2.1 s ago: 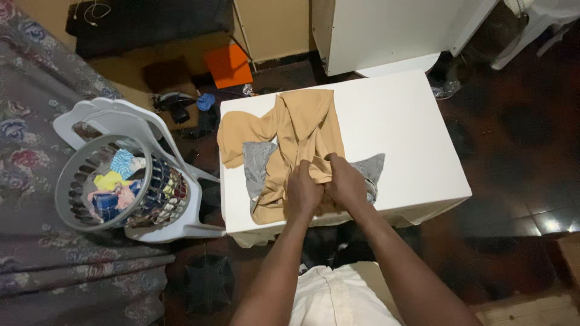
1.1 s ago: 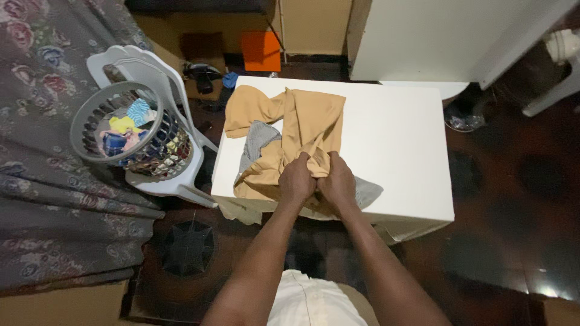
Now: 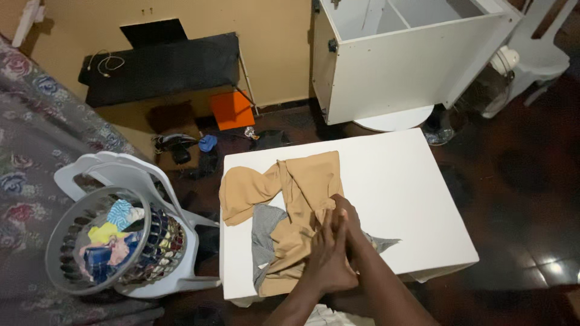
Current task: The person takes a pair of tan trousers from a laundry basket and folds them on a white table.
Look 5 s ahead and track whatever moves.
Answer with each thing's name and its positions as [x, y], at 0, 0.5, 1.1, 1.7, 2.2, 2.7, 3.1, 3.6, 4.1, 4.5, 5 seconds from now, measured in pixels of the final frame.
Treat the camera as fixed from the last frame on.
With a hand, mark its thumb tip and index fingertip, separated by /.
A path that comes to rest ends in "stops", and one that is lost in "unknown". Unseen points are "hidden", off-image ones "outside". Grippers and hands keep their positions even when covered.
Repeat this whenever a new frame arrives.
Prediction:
tan trousers with grey pocket linings: [295, 216] [297, 210] [307, 219] [306, 218] [307, 218] [305, 217] [326, 212] [312, 198] [303, 204] [308, 201] [310, 202]
left hand: [346, 267]/[334, 208] [322, 224]/[319, 206] [336, 225]/[332, 210] [331, 218]/[329, 208] [335, 224]/[333, 210] [334, 215]/[328, 198] [332, 172]/[333, 149] [324, 227]/[320, 213] [334, 227]/[330, 210] [332, 219]/[323, 209] [328, 225]/[326, 213]
right hand: [329, 207]/[329, 204] [326, 220]/[334, 205] [346, 216]/[351, 199] [346, 210]/[353, 194] [355, 215]/[359, 203] [351, 209]/[357, 195] [368, 164]/[380, 152] [346, 228]/[350, 211] [345, 211]/[351, 208] [340, 226]/[345, 212] [343, 219]/[349, 209]

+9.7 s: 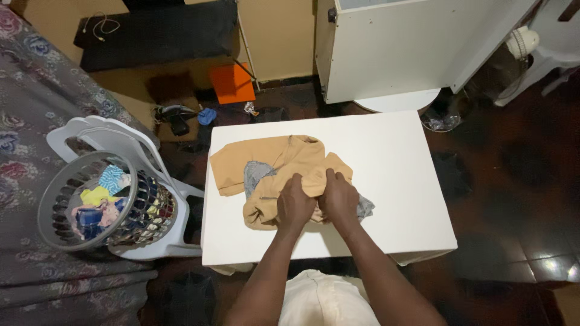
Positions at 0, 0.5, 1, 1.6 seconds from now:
left hand: [308, 192]/[300, 178] [307, 194]/[297, 184] [318, 193]/[306, 189] [313, 189]/[301, 180]

